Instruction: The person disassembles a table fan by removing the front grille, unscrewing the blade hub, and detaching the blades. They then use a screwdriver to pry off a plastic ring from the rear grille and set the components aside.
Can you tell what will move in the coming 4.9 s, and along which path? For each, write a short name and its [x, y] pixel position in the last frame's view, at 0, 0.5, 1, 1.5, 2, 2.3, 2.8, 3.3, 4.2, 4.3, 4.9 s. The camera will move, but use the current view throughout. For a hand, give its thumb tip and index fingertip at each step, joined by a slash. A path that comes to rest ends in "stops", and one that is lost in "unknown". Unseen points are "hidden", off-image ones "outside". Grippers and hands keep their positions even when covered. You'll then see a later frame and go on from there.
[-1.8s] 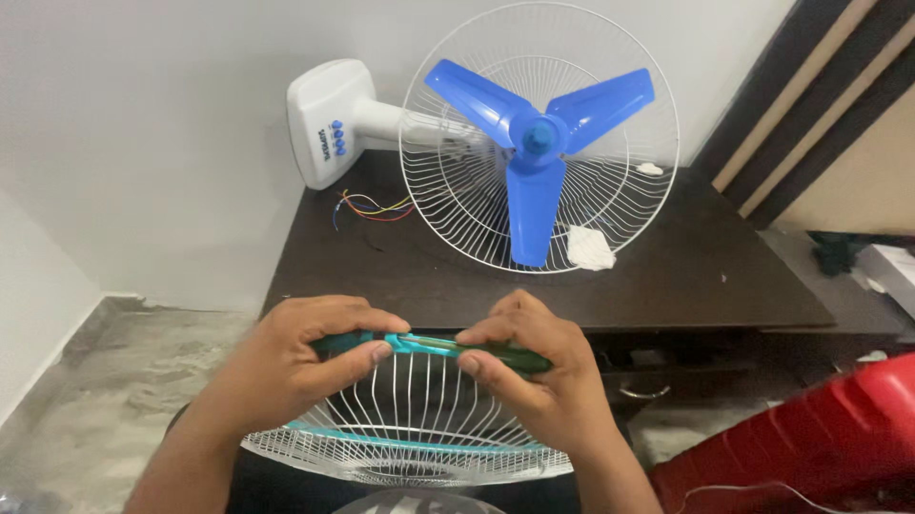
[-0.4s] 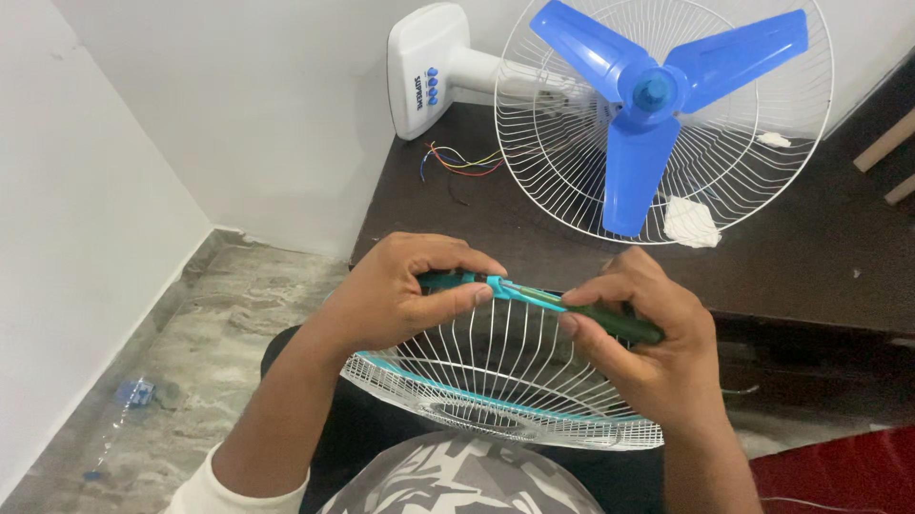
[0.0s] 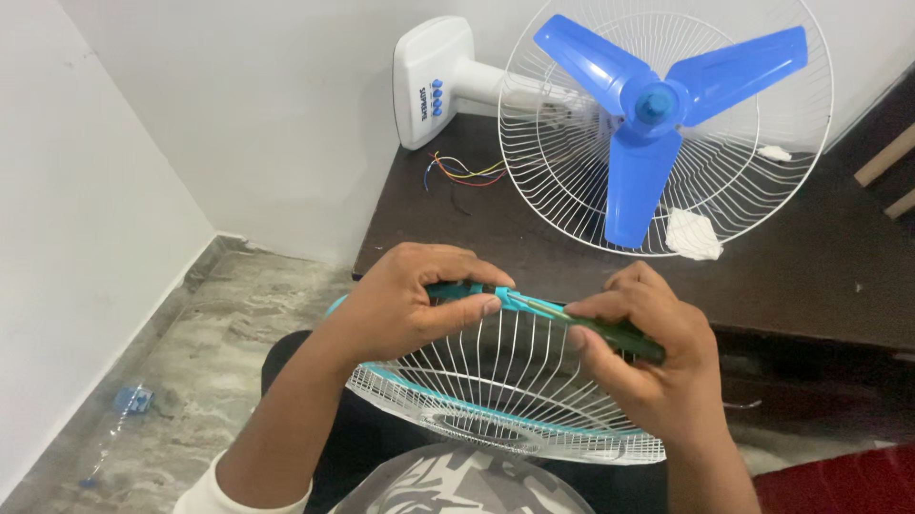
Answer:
white wire front fan grille: [506, 400] [494, 391] [487, 381] [485, 384] [489, 378] stops
green-handled screwdriver: [593, 327] [602, 334] [601, 331] [600, 334] [606, 334] [608, 334] [612, 334] [614, 340] [612, 339] [612, 335] [634, 279]
right hand: [571, 337]/[575, 315] [579, 340]/[587, 325] [583, 338]/[593, 322] [584, 333]/[591, 325] [593, 343]/[586, 319] [586, 342]/[586, 322] [593, 347]/[599, 329] [597, 337]/[604, 329] [586, 337]/[590, 322] [587, 339]/[591, 321] [639, 311]/[611, 293]

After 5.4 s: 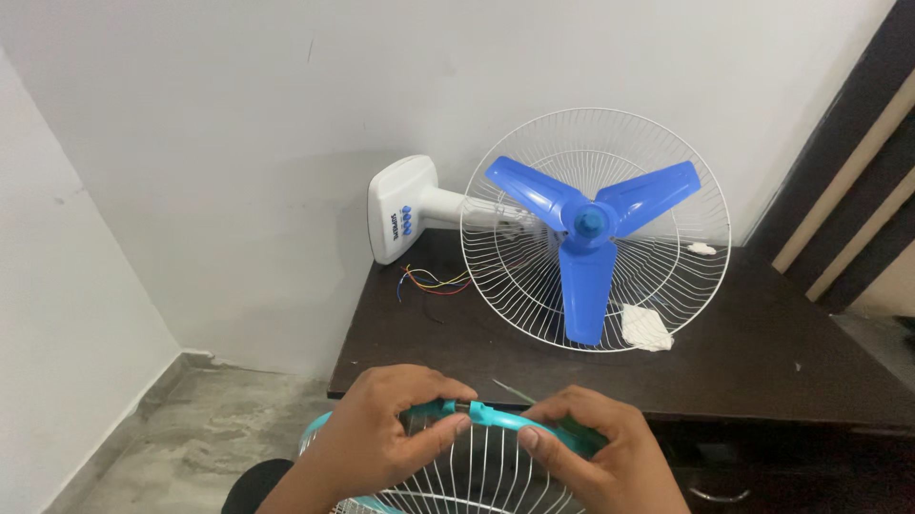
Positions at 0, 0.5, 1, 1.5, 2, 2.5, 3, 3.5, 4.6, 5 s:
white wire front fan grille: [465, 483] [482, 503] outside outside [744, 482] outside outside [814, 310] [841, 323] [821, 319]
teal plastic ring: [483, 414] [492, 411] [469, 378] [422, 395] [451, 406] [496, 425] [873, 503] [720, 219] outside outside
green-handled screwdriver: [555, 418] [578, 405] [555, 409] [619, 453] hidden hidden hidden outside hidden hidden
left hand: [466, 423]/[470, 396] [476, 437]/[482, 370] [441, 385]/[444, 365] [349, 307]/[349, 293] [347, 350]/[352, 357] [381, 396]/[383, 395] [456, 406]/[480, 369] [330, 223]/[354, 221] [879, 263]/outside [901, 343]/outside
right hand: [522, 430]/[525, 426] [535, 415]/[550, 409] [550, 447]/[547, 424] [649, 508]/outside outside outside outside [844, 370]/[901, 371] [768, 354]/[788, 347] [760, 408]/[776, 405]

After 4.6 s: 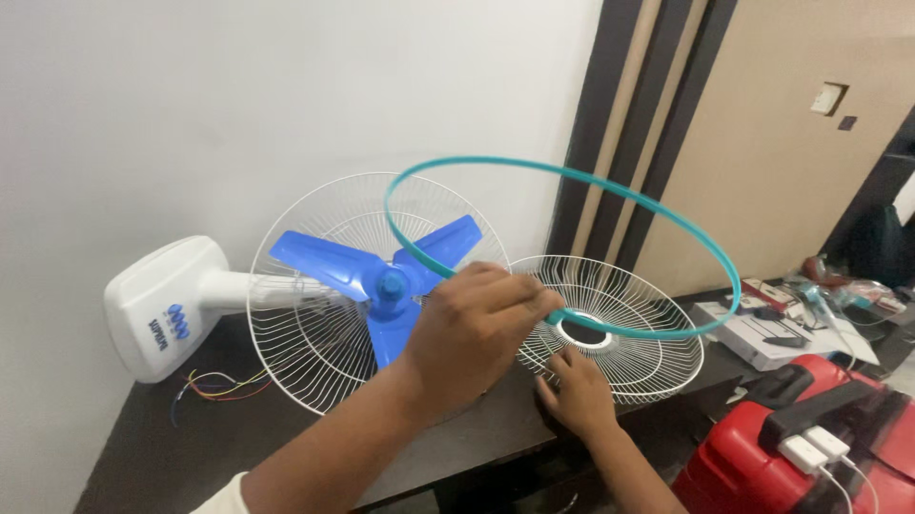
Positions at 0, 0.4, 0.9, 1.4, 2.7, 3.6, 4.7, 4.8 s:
teal plastic ring: [563, 246] [618, 322] [567, 333] [576, 341] [551, 349] stops
green-handled screwdriver: hidden hidden [589, 493] [592, 502] [447, 426] [402, 306] [513, 390] [513, 390]
white table fan with blue blades: [386, 290] [386, 290] [386, 290] [386, 290] [386, 290] [371, 308] stops
blue blade hub cap: [392, 286] [392, 286] [392, 286] [392, 286] [392, 286] [377, 305] stops
left hand: [539, 317]/[556, 300] [599, 356]/[614, 344] [547, 381]/[554, 377] [532, 381]/[545, 364] [298, 407]/[246, 384] [265, 388]/[246, 338] stops
right hand: [540, 378]/[552, 368] [544, 432]/[553, 425] [569, 504]/[574, 511] [568, 503]/[574, 505] [412, 431]/[421, 408] [367, 318]/[383, 296] [506, 384]/[520, 366] [512, 374]/[518, 364]

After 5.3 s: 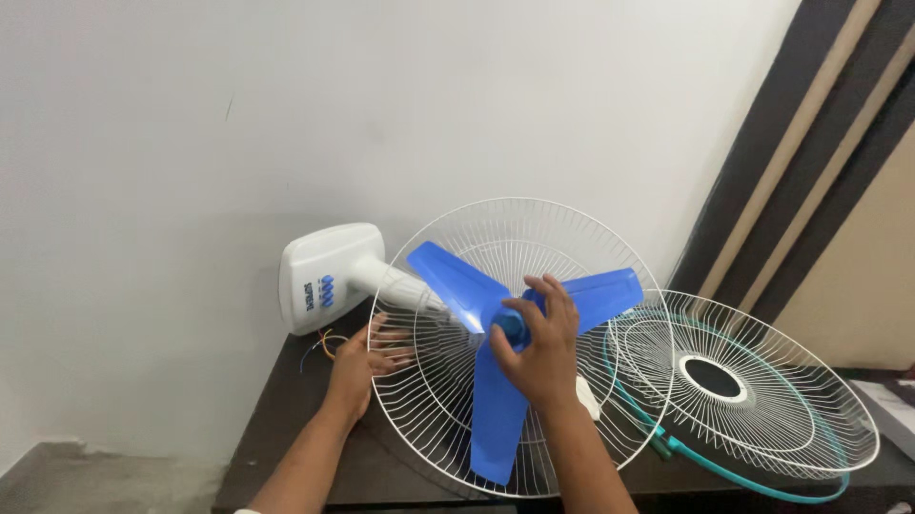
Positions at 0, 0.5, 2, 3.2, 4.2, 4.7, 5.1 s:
blue blade hub cap: [509, 327] [509, 315] [514, 322] [517, 320] [506, 309] stops
left hand: [388, 358]/[385, 308] [456, 322]/[457, 299] [494, 353]/[494, 310] [499, 363]/[489, 323] [501, 364]/[481, 329] stops
right hand: [496, 324]/[508, 302] [502, 335]/[512, 315] [507, 336]/[519, 310] [497, 332]/[516, 310] [494, 338]/[506, 313] [489, 324]/[517, 310] [489, 309]/[518, 325]

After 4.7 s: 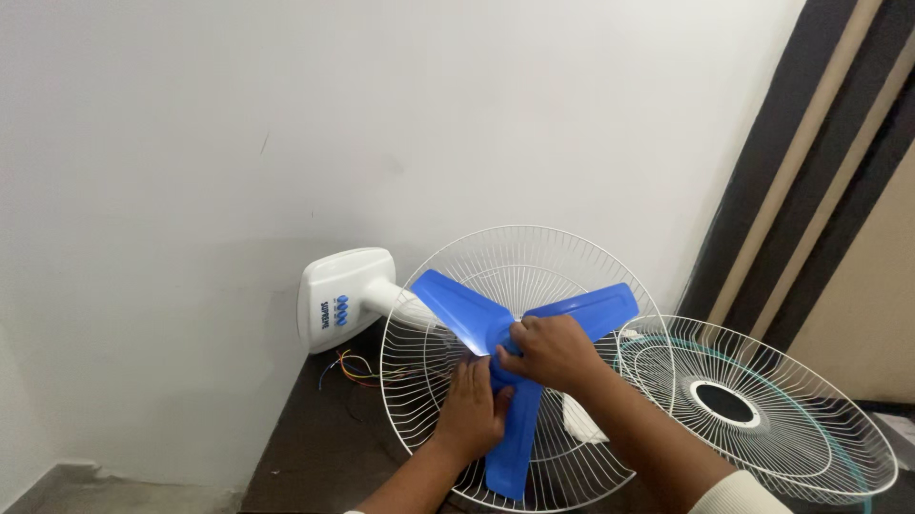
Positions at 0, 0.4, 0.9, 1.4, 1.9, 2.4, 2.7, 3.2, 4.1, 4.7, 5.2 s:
blue blade hub cap: [515, 344] [512, 338] [510, 345] [510, 342] [511, 350] [519, 353] [518, 351] [521, 353] [527, 349] [530, 346] [534, 342]
right hand: [499, 353]/[526, 340] [500, 338]/[527, 354] [505, 363]/[500, 332] [501, 354]/[505, 328] [497, 353]/[513, 340] [511, 368]/[522, 342] [509, 362]/[523, 343] [513, 369]/[528, 341] [519, 368]/[557, 328] [526, 367]/[564, 322] [533, 365]/[563, 320]

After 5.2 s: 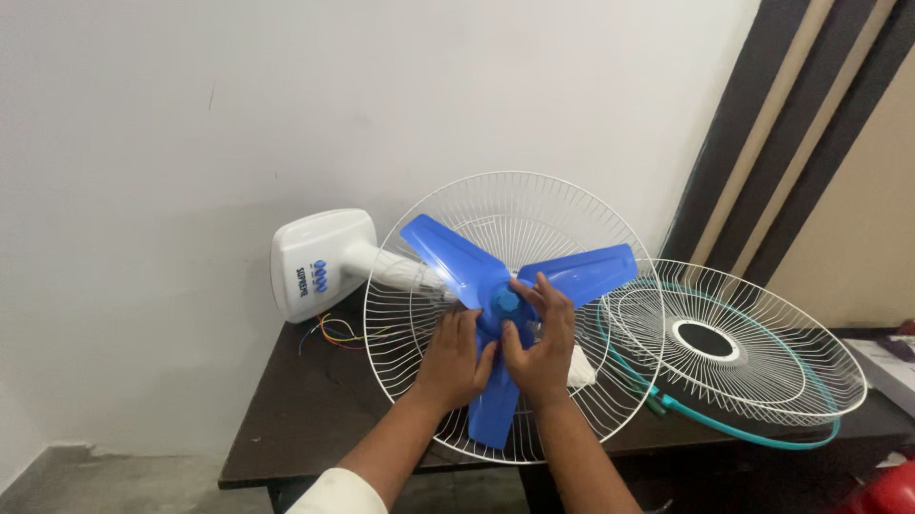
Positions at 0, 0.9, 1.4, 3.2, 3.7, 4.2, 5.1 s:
white table fan with blue blades: [502, 303] [501, 297] [499, 302] hidden [494, 318] [483, 296] [501, 300]
blue blade hub cap: [508, 300] [505, 297] [502, 301] hidden hidden [479, 301] [505, 296]
right hand: [508, 324]/[537, 275] [514, 326]/[522, 284] [512, 327]/[518, 285] outside outside [485, 278]/[486, 264] [524, 312]/[524, 292]

